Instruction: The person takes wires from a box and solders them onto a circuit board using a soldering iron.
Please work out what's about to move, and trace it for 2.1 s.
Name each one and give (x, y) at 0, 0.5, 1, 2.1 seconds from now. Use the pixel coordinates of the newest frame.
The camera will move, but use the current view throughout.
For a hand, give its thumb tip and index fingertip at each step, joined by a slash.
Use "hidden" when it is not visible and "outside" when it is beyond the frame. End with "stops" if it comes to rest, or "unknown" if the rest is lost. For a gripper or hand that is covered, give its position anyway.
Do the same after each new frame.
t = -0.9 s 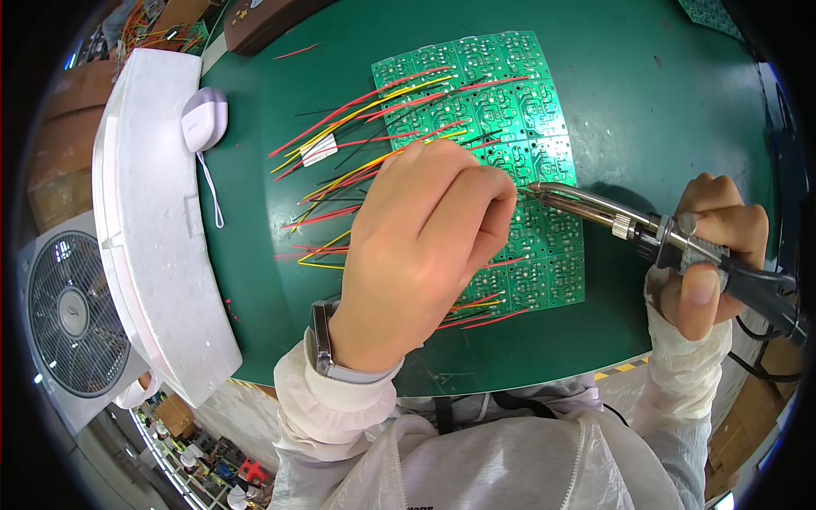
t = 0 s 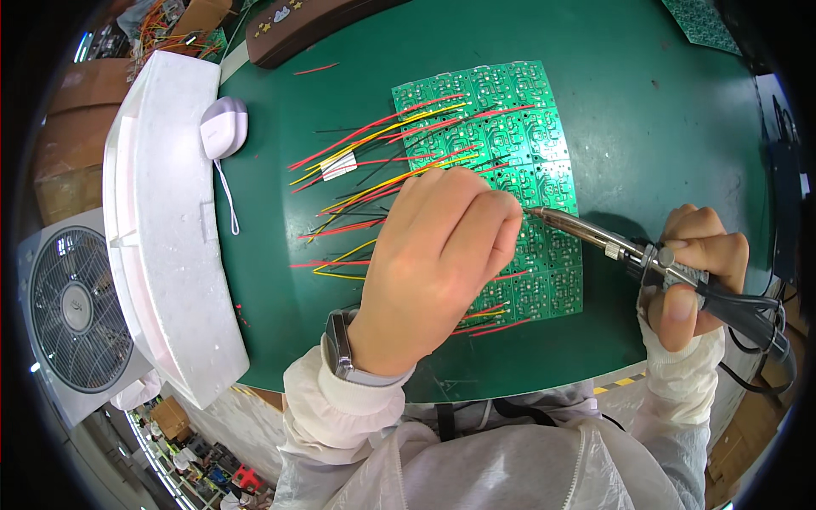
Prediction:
soldering iron with solder feeder: (655, 265) (683, 251) (696, 199) (707, 199)
left hand: (485, 213)/(501, 210) (482, 211)/(498, 208) (481, 206)/(489, 199) (360, 339)/(335, 346)
right hand: (656, 306)/(681, 250) (708, 303)/(713, 247) (708, 228)/(721, 188) (707, 198)/(711, 185)

